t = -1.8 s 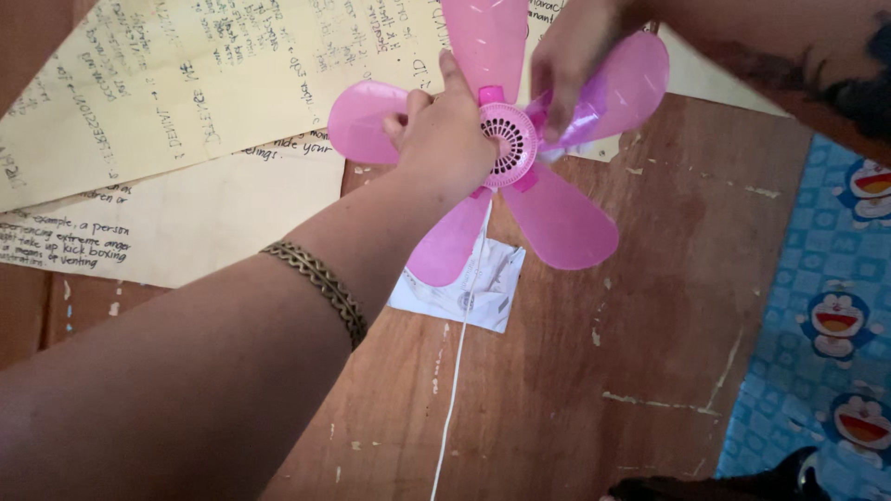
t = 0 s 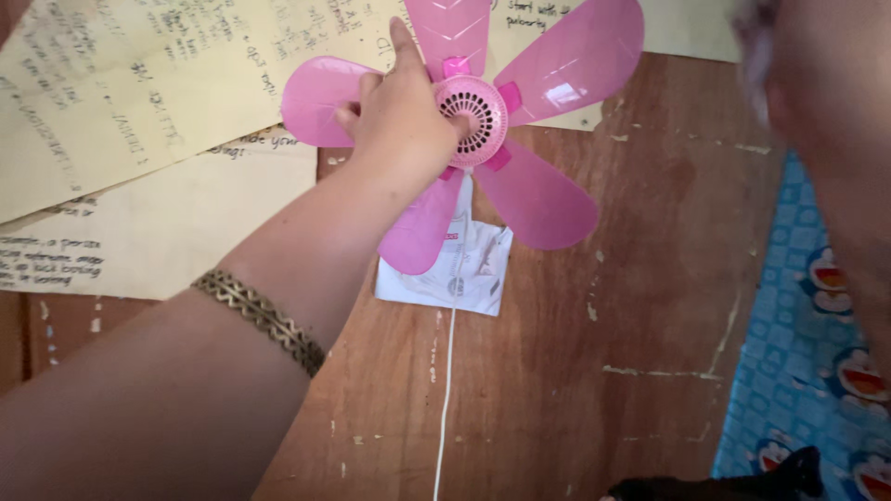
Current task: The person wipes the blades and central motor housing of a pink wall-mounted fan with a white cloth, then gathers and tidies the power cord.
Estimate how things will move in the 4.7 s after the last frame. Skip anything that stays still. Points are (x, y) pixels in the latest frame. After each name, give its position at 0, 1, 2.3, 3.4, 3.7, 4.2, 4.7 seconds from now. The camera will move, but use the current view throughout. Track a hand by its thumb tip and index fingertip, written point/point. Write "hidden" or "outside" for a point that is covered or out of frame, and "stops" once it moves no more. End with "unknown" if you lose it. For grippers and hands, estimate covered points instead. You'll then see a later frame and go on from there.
white cloth: (756, 70) (630, 235) (417, 297) hidden hidden outside (483, 493)
white power cord with switch and plug: (448, 379) (448, 379) (458, 379) (419, 394) (400, 417) (431, 437) (432, 399)
left hand: (471, 133)/(386, 23) (349, 241)/(345, 232) (452, 390)/(460, 383) (413, 350)/(424, 356) (400, 352)/(404, 360) (455, 441)/(483, 461) (394, 411)/(423, 418)
right hand: outside (620, 224)/(614, 217) (430, 258)/(424, 263) (456, 481)/(443, 492) outside (471, 485)/(457, 499) (489, 449)/(474, 456)

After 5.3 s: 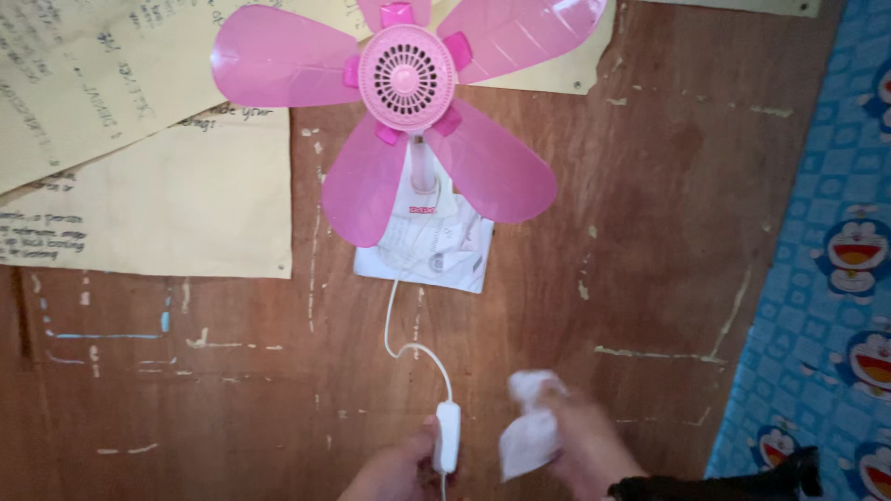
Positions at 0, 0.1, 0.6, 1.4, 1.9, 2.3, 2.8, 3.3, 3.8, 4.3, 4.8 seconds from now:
white cloth: (530, 424) (488, 447) (437, 475) (415, 329) (433, 297) (505, 292) (422, 344) (476, 355) (460, 269) (447, 248) (448, 227)
white power cord with switch and plug: (447, 404) (447, 402) (409, 390) (249, 306) (217, 392) (130, 361) (296, 446) (274, 319) (243, 302) (269, 309) (268, 309)
left hand: (434, 422)/(457, 431) (430, 417)/(456, 421) (416, 401)/(452, 421) (206, 266)/(253, 268) (247, 219)/(284, 222) (77, 225)/(121, 215) (346, 283)/(388, 307) (340, 291)/(377, 298) (308, 300)/(338, 295) (349, 328)/(371, 311) (350, 328)/(370, 314)
right hand: (545, 386)/(532, 385) (501, 405)/(485, 409) (426, 429)/(413, 453) (385, 297)/(386, 311) (406, 270)/(408, 280) (473, 261)/(482, 300) (392, 318)/(387, 328) (470, 313)/(449, 338) (464, 270)/(457, 263) (450, 247)/(451, 256) (436, 217)/(439, 221)

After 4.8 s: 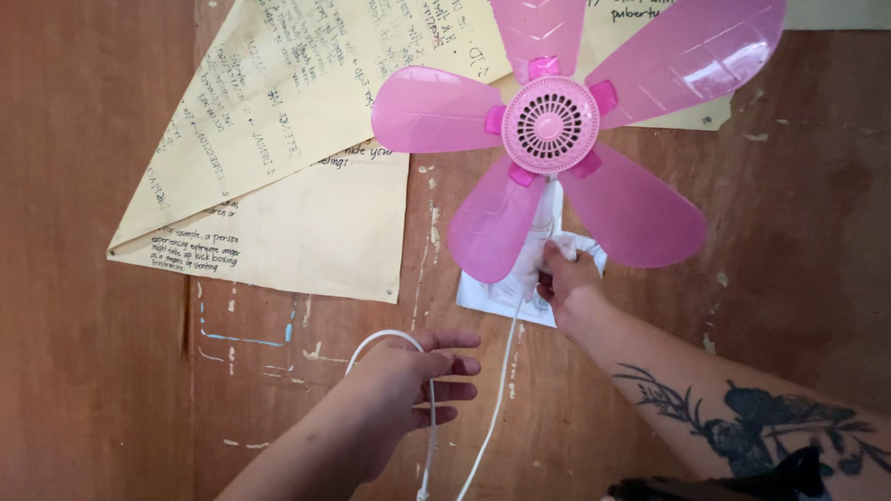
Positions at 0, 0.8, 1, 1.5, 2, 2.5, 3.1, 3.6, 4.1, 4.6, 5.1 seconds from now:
white cloth: (560, 256) (555, 242) (569, 268) hidden hidden hidden (518, 174) (537, 196) (564, 179) (548, 219) (544, 225)
white power cord with switch and plug: (383, 334) (384, 333) (395, 315) (460, 261) (493, 253) (493, 242) (464, 231) (502, 279) (500, 290) (494, 289) (492, 291)
left hand: (457, 361)/(477, 348) (449, 357)/(468, 348) (459, 334)/(478, 328) (510, 277)/(503, 250) (527, 261)/(497, 227) (535, 254)/(492, 214) (518, 222)/(508, 214) (509, 202)/(494, 204) (516, 203)/(496, 194) (515, 202)/(493, 198) (518, 207)/(489, 201)
right hand: (546, 245)/(549, 249) (581, 212)/(567, 239) (590, 227)/(583, 239) (565, 171)/(564, 169) (564, 174)/(563, 171) (582, 207)/(577, 200) (529, 203)/(520, 186) (544, 222)/(538, 205) (571, 190)/(569, 178) (545, 221)/(543, 207) (544, 233)/(539, 220)

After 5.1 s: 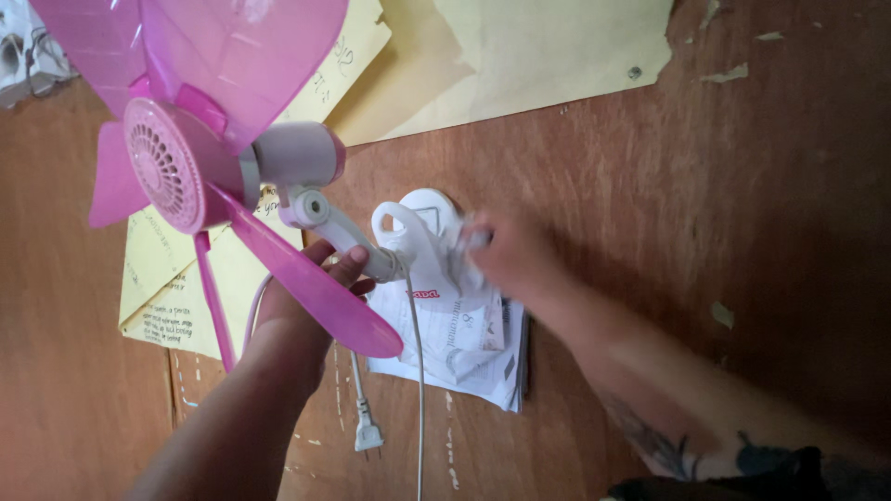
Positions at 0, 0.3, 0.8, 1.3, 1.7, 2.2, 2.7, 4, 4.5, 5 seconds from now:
white cloth: (469, 253) (405, 209) (401, 214) (343, 215) (336, 217) (352, 220) (355, 225) (385, 214) (349, 218) (395, 259)
right hand: (468, 265)/(464, 248) (420, 214)/(401, 210) (423, 230)/(403, 221) (339, 207)/(322, 196) (332, 201)/(339, 197) (344, 187)/(344, 173) (344, 195)/(335, 184) (366, 214)/(350, 190) (330, 130)/(311, 133) (406, 275)/(394, 246)

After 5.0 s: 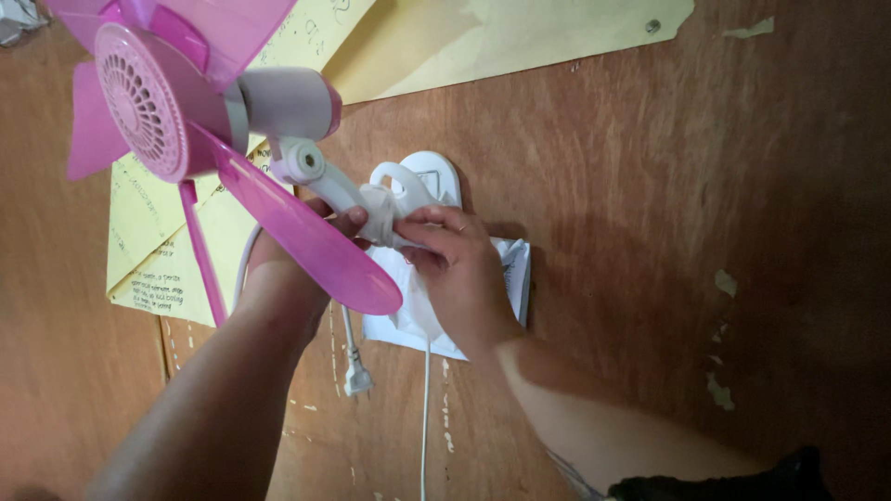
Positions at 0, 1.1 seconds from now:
white cloth: (393, 230) (411, 220)
left hand: (356, 214)/(361, 210) (362, 223)/(343, 225)
right hand: (404, 246)/(392, 216) (421, 225)/(406, 210)

